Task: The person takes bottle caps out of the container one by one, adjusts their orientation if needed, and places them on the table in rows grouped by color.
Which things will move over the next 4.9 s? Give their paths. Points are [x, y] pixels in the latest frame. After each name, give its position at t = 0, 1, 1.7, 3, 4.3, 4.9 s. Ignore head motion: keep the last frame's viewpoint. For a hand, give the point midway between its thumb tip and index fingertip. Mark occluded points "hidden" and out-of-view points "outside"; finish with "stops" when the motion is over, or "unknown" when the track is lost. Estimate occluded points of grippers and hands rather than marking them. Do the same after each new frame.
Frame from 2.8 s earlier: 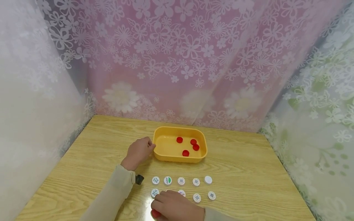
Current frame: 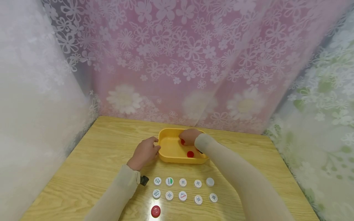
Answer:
red bottle cap: [183, 142] [190, 159] [175, 206] [168, 211] stops
right hand: [188, 141] [192, 160] [178, 206] [192, 162] [201, 140] [201, 141]

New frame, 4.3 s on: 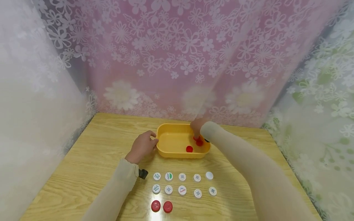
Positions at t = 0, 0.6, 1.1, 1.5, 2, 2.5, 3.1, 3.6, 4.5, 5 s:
red bottle cap: [196, 138] [193, 133] [190, 129] [196, 138] [195, 169] [183, 205] stops
right hand: [200, 135] [200, 136] [194, 132] [199, 140] [197, 170] [186, 206] [185, 206] [192, 164] [197, 138] [197, 147]

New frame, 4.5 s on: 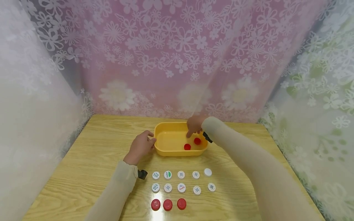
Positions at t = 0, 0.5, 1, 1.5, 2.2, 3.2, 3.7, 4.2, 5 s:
red bottle cap: [188, 147] [186, 147] [190, 146] [185, 144] [198, 207] [198, 204] stops
right hand: [194, 136] [194, 145] [192, 143] [184, 145] [200, 209] [200, 205] [204, 178] [201, 130] [196, 136]

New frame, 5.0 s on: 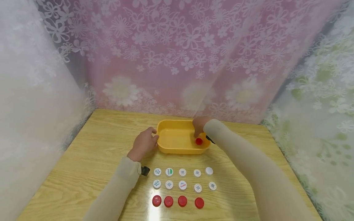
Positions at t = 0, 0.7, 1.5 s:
red bottle cap: [199, 141] [199, 142] [205, 159]
right hand: [199, 135] [201, 139] [206, 161]

